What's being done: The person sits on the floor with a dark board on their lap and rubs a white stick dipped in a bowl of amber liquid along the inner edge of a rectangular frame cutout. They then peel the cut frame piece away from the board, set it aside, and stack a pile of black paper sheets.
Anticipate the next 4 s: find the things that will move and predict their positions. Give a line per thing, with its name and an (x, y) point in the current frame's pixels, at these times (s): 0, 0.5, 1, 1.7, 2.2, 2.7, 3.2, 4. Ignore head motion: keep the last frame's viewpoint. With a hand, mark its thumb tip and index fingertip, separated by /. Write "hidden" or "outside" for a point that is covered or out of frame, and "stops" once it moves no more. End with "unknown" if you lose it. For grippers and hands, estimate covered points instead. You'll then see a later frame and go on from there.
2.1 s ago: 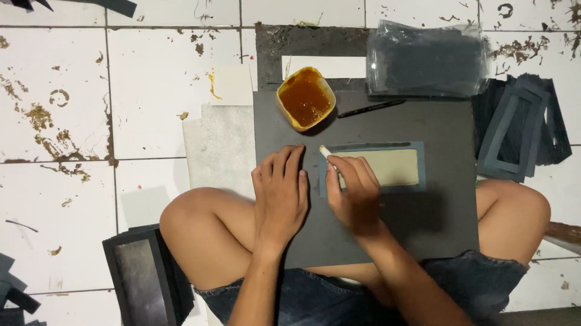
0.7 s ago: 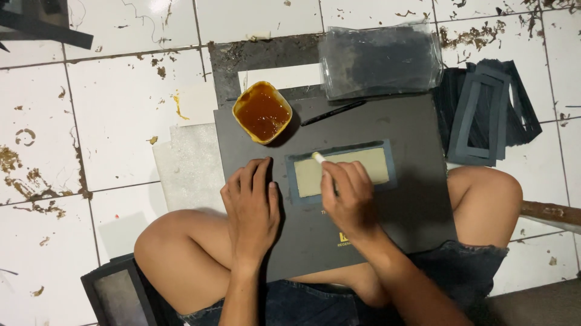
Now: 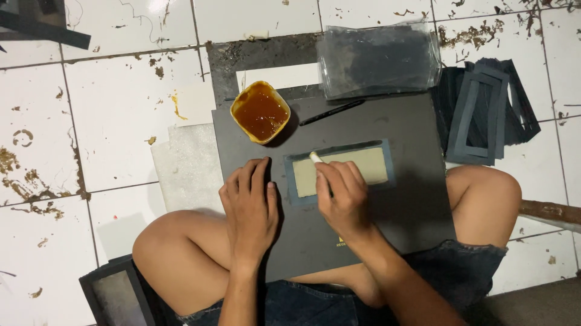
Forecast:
white glue applicator stick: (318, 161) (399, 148) (395, 145) (290, 117) (287, 116) (402, 131) (409, 142) (397, 163)
right hand: (319, 169)/(313, 165) (400, 153)/(399, 149) (400, 150)/(397, 149) (298, 116)/(293, 108) (296, 102)/(294, 103) (424, 122)/(411, 122) (423, 146)/(417, 140) (405, 163)/(398, 160)

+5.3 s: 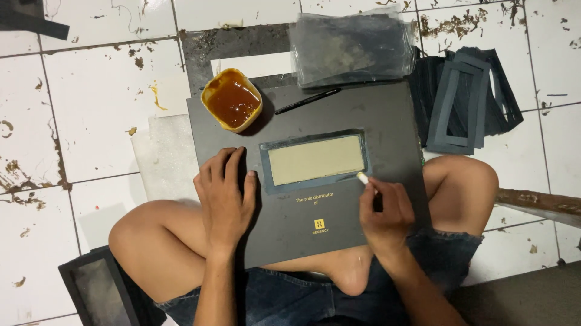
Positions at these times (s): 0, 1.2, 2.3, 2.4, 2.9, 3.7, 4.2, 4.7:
white glue applicator stick: (366, 180) (379, 176) (348, 182) (362, 179) (303, 196) (239, 107) (289, 92) (296, 123)
left hand: (253, 171)/(245, 149) (254, 173)/(245, 149) (253, 172)/(244, 149) (254, 172)/(245, 148) (245, 172)/(238, 147) (241, 171)/(238, 149) (237, 173)/(230, 149) (242, 169)/(237, 148)
right hand: (370, 183)/(369, 181) (385, 172)/(379, 172) (354, 186)/(351, 181) (367, 182)/(366, 179) (310, 202)/(307, 192) (240, 99)/(243, 99) (311, 79)/(299, 80) (309, 114)/(302, 117)

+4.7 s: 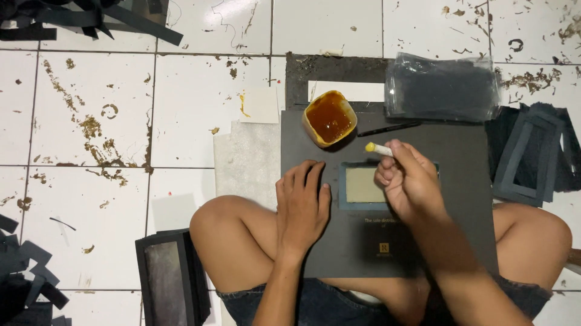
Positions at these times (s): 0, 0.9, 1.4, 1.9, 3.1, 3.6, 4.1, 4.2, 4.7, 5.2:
white glue applicator stick: (381, 149) (423, 215) (388, 213) (354, 213) (356, 212) (365, 212) (360, 211) (377, 213) (444, 198) (352, 129)
right hand: (397, 143)/(389, 145) (427, 220)/(431, 219) (391, 220)/(392, 219) (353, 218)/(354, 215) (354, 216)/(354, 214) (369, 216)/(371, 214) (362, 216)/(362, 212) (377, 217)/(375, 215) (453, 204)/(460, 199) (358, 131)/(353, 124)

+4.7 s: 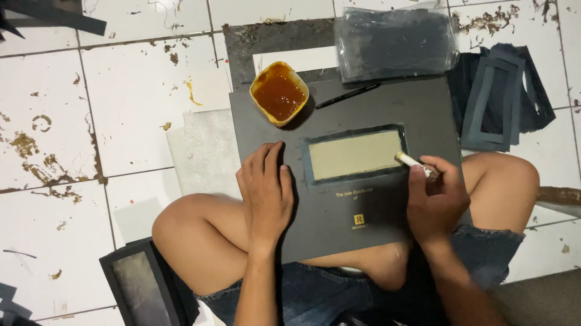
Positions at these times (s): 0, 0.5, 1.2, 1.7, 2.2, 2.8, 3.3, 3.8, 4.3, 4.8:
white glue applicator stick: (409, 161) (296, 102) (314, 96) (388, 66) (313, 134) (310, 153) (315, 178) (310, 174) (323, 180) (306, 155)
right hand: (418, 167)/(425, 160) (304, 104)/(298, 96) (329, 75)/(326, 84) (422, 56)/(409, 54) (325, 132)/(318, 130) (317, 149)/(311, 149) (323, 179)/(316, 176) (313, 174)/(308, 169) (329, 179)/(326, 177) (310, 151)/(307, 150)

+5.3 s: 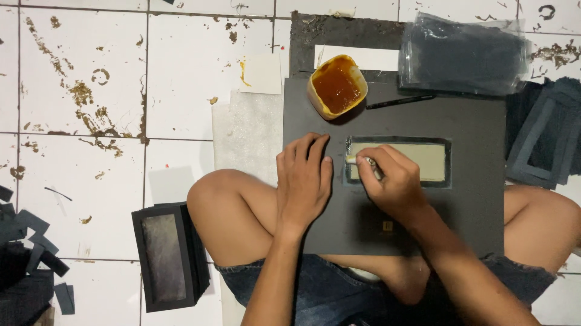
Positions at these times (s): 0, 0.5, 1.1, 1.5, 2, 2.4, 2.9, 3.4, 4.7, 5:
white glue applicator stick: (357, 161) (377, 186) (470, 167) (398, 106) (393, 112) stops
clear plastic sheet: hidden hidden hidden hidden hidden hidden (458, 228) (426, 301) (428, 300) (424, 295)
clear plastic sheet: hidden hidden hidden hidden hidden hidden (438, 221) (407, 287) (409, 286) (406, 281)
left hand: (328, 156)/(329, 137) (327, 157)/(330, 137) (328, 162)/(331, 142) (325, 160)/(328, 141) (329, 161)/(328, 141) (292, 168)/(293, 145) (444, 279)/(415, 256) (431, 307)/(425, 321) (439, 310)/(424, 324) (430, 306)/(422, 319)
right hand: (360, 157)/(359, 157) (380, 188)/(378, 185) (469, 179)/(477, 170) (394, 118)/(397, 109) (419, 102)/(422, 88) (433, 80)/(431, 66) (458, 253)/(467, 252) (436, 306)/(425, 283) (435, 309)/(429, 298) (434, 298)/(427, 300)

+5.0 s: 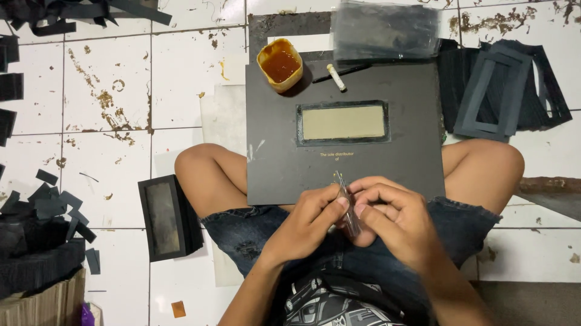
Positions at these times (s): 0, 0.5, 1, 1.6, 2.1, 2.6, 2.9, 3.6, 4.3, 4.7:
clear plastic sheet: (347, 204) (325, 205) (408, 178) (458, 172) (397, 164) (358, 134) (349, 124) (346, 119) stops
clear plastic sheet: (345, 204) (320, 205) (290, 217) (378, 29) (383, 30) stops
left hand: (342, 204)/(340, 218) (329, 217)/(316, 224) (260, 206)/(267, 216) (336, 26)/(342, 27) (344, 156)/(352, 146) (314, 131)/(315, 129) (312, 116)/(313, 112) (312, 116)/(313, 113) (312, 117)/(313, 114) (306, 119)/(307, 119)
right hand: (361, 210)/(358, 214) (343, 208)/(340, 218) (482, 171)/(470, 166) (516, 168)/(504, 163) (445, 148)/(435, 154) (410, 133)/(411, 134) (394, 130)/(398, 136) (392, 127)/(396, 133) (389, 129)/(386, 114) (388, 130)/(384, 116)

